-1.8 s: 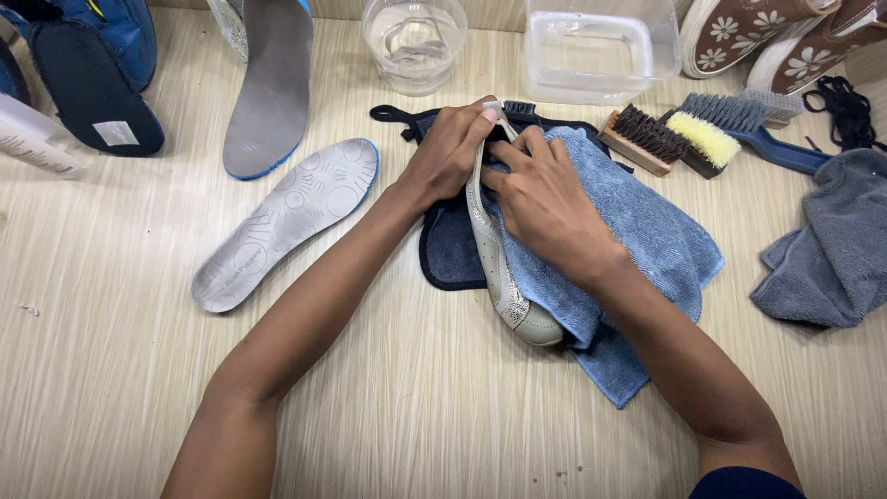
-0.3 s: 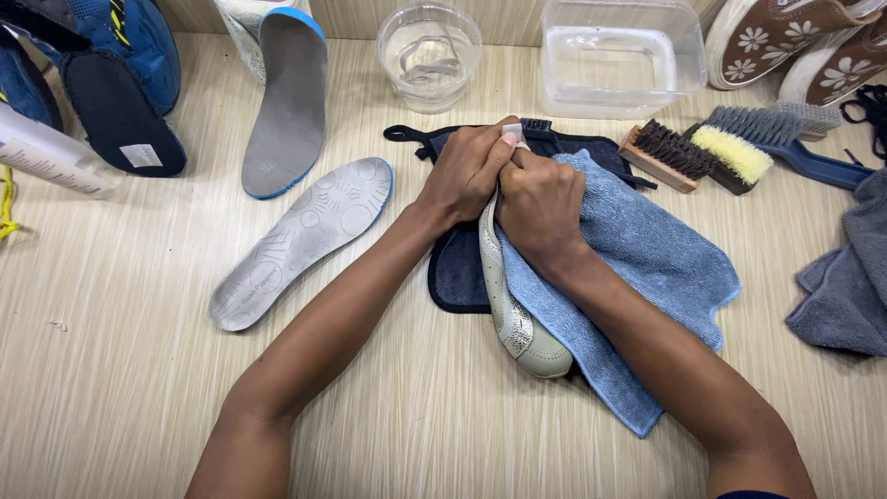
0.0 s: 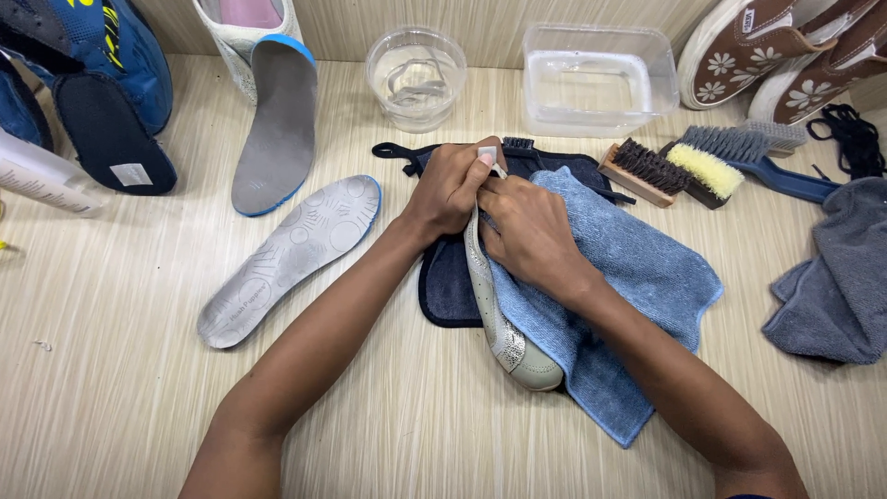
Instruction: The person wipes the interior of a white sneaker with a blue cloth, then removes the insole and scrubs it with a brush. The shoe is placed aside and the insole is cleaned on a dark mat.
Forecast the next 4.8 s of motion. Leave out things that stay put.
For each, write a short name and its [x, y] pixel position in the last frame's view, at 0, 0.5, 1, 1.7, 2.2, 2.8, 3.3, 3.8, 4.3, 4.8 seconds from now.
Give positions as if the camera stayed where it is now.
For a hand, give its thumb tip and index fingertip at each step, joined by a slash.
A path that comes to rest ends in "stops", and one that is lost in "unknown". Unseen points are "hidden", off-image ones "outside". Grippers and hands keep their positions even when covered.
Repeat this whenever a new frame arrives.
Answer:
white and silver sneaker: [496, 294] [494, 298] [503, 299] [504, 304] [499, 296] [501, 289] [501, 289] [505, 286] [514, 278] [530, 228]
blue microfiber cloth: [624, 284] [619, 289] [600, 315] [630, 304] [617, 295] [618, 287] [624, 288] [625, 296] [653, 309] [693, 335]
left hand: [486, 157]/[487, 177] [491, 163]/[484, 189] [487, 161]/[480, 192] [487, 157]/[506, 181] [481, 157]/[489, 175] [488, 152]/[506, 178] [488, 155]/[505, 181] [485, 158]/[500, 176] [479, 159]/[498, 186] [421, 122]/[448, 142]
right hand: [475, 211]/[482, 216] [477, 199]/[484, 206] [493, 252]/[486, 239] [483, 196]/[483, 188] [498, 220]/[479, 186] [494, 206]/[475, 199] [494, 215]/[474, 204] [501, 229]/[477, 213] [712, 256]/[636, 241] [565, 228]/[568, 184]

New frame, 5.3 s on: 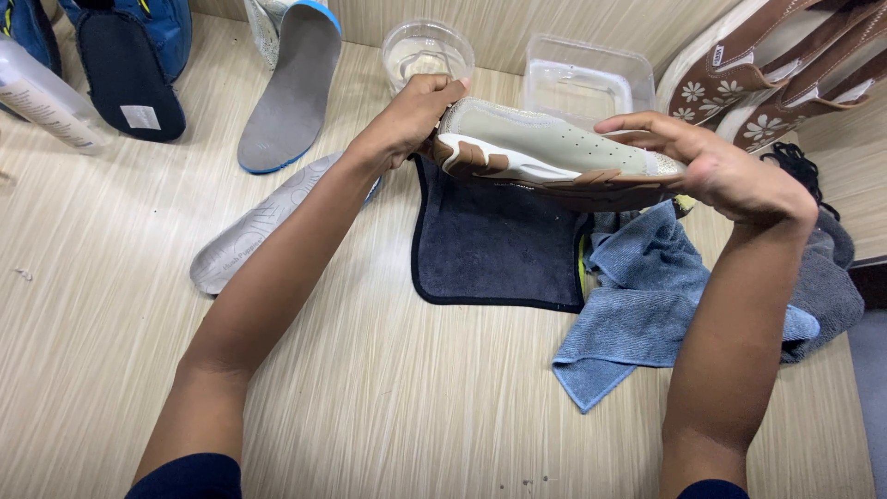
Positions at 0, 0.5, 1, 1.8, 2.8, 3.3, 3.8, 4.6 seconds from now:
white and silver sneaker: [554, 155] [517, 164] [522, 158] [563, 209] [551, 176] [389, 99] [363, 46] [370, 38]
light grey patterned insole: [256, 229] [256, 229] [256, 229] [256, 229] [318, 242] [332, 293] stops
round clear plastic cup: [427, 55] [427, 55] [427, 55] [427, 55] [427, 55] [427, 55] [427, 55] [461, 87]
left hand: [469, 78]/[451, 104] [412, 94]/[477, 107] [426, 120]/[463, 135] [537, 331]/[519, 304] [355, 223]/[310, 151] [347, 67]/[294, 29] [319, 10]/outside outside
right hand: [660, 172]/[597, 134] [564, 210]/[554, 161] [584, 166]/[606, 127] [609, 163]/[620, 134] [617, 109]/[643, 78] [479, 185]/[511, 145] [462, 88]/[460, 90] [485, 109]/[488, 102]

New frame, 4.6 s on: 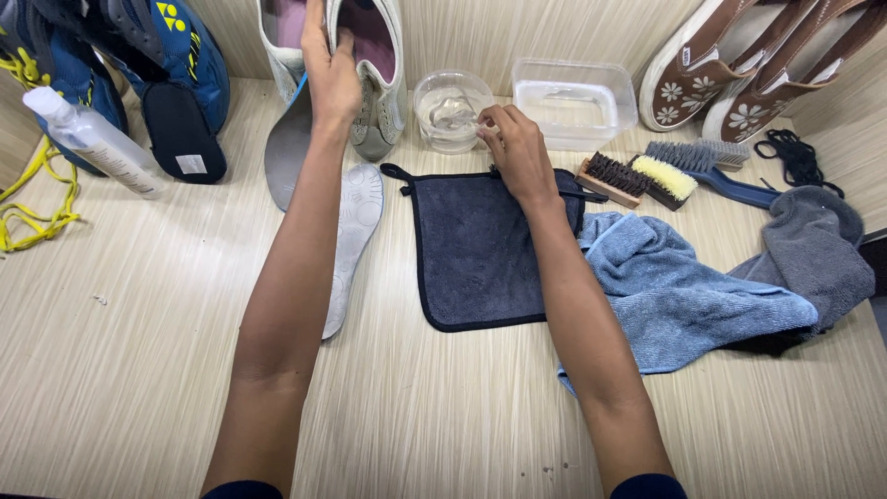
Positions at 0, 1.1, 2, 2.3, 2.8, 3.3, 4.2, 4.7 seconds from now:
light grey patterned insole: [353, 247] [353, 247] [436, 221] [512, 212] [510, 191] [505, 187] [499, 180] [494, 177]
small thin black brush: [579, 194] [579, 194] [579, 194] [579, 194] [579, 194] [579, 194] [637, 103] [614, 96]
left hand: [347, 30]/outside [398, 61]/[376, 0] [435, 239]/[431, 167] [500, 196]/[515, 175] [485, 201]/[515, 204] [478, 200]/[504, 202] [471, 203]/[502, 192] [474, 207]/[498, 184]
right hand: [476, 128]/[479, 121] [486, 134]/[478, 110] [557, 120]/[529, 121] [558, 154]/[565, 152] [647, 122]/[635, 133] [701, 190]/[705, 185] [678, 125]/[672, 127] [644, 100]/[639, 112]

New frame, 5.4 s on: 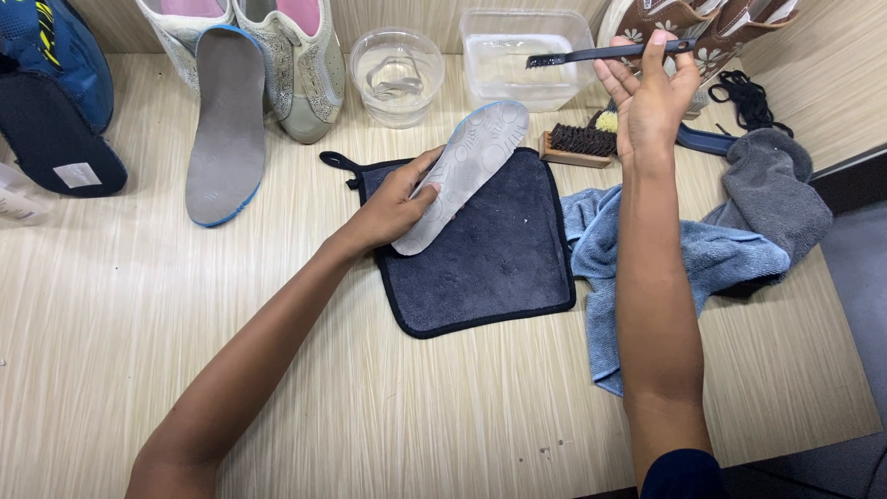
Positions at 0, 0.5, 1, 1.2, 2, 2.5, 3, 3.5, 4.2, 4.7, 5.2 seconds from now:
light grey patterned insole: [460, 175] [448, 166] [445, 163] [446, 169] [441, 160] [449, 181] [459, 178] [460, 182] [445, 186] [439, 187] [438, 196]
small thin black brush: [607, 53] [609, 89] [624, 102] [625, 57] [579, 149] [567, 190] stops
large blue-handled brush: [700, 140] [700, 140] [700, 140] [700, 140] [700, 140] [700, 140] [709, 135] [708, 110] [627, 86] [594, 93] [534, 180]
left hand: [437, 186]/[451, 146] [425, 176]/[431, 149] [419, 171]/[427, 146] [417, 169]/[433, 148] [409, 158]/[425, 142] [394, 207]/[443, 146] [404, 215]/[448, 141] [424, 185]/[423, 178] [409, 236]/[417, 185] [407, 238]/[412, 186] [408, 249]/[408, 173]
right hand: [663, 32]/[656, 38] [656, 70]/[670, 82] [667, 92]/[664, 97] [687, 87]/[680, 86] [606, 109]/[609, 112] [726, 137]/[699, 118] [689, 128]/[690, 130] [659, 48]/[644, 55] [615, 49]/[597, 56] [592, 54]/[583, 67] [532, 101]/[568, 114]

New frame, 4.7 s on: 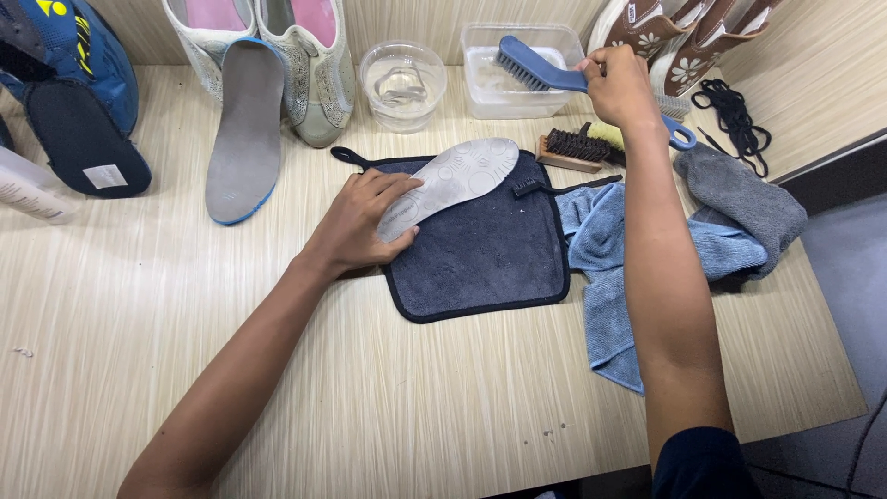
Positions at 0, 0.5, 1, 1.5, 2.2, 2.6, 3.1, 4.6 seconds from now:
light grey patterned insole: [446, 183] [445, 192] [443, 199] [448, 201] [429, 192] [438, 192] [432, 204] [426, 204]
small thin black brush: [565, 187] [565, 187] [565, 187] [565, 187] [565, 187] [585, 176] [591, 172] [591, 172]
large blue-handled brush: [589, 86] [540, 147] [492, 133] [467, 138] [544, 158] [611, 154] [603, 41] [513, 71]
left hand: [416, 231]/[421, 183] [418, 241]/[418, 170] [429, 261]/[418, 173] [441, 256]/[416, 184] [379, 235]/[394, 179] [383, 236]/[404, 173] [382, 240]/[405, 182] [402, 236]/[393, 183]
right hand: [584, 62]/[576, 74] [531, 103]/[563, 115] [537, 120]/[552, 137] [498, 153]/[504, 162] [543, 179]/[546, 181] [591, 178]/[613, 179] [614, 84]/[615, 34] [587, 70]/[584, 77]

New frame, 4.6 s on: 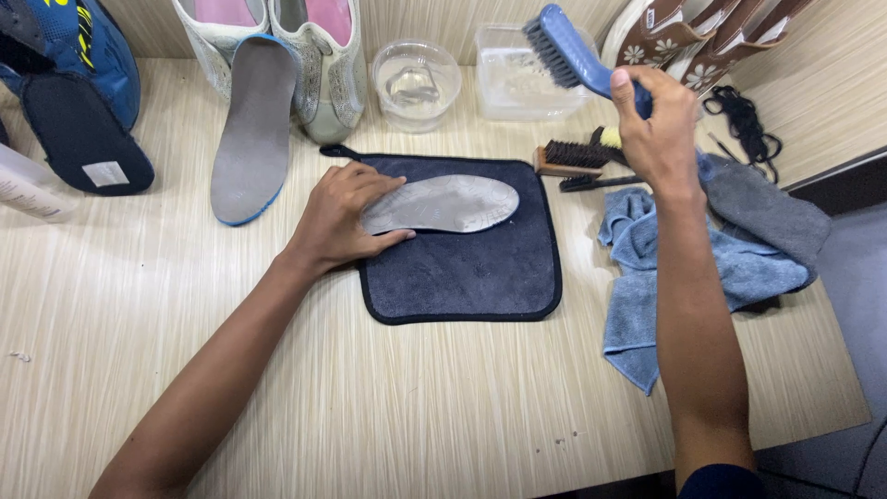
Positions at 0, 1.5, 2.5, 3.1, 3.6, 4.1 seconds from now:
light grey patterned insole: [439, 204] [452, 211] [468, 219] [513, 192] [491, 203] [489, 204]
large blue-handled brush: [624, 86] [545, 204] [542, 193] [642, 85] [609, 55] [615, 67]
left hand: [413, 237]/[405, 181] [439, 271]/[421, 201] [446, 277]/[428, 204] [473, 232]/[467, 158] [445, 249]/[452, 177] [440, 249]/[448, 173]
right hand: [613, 69]/[606, 75] [510, 178]/[523, 200] [502, 172]/[512, 188] [606, 93]/[616, 38] [608, 68]/[598, 31] [604, 77]/[591, 45]

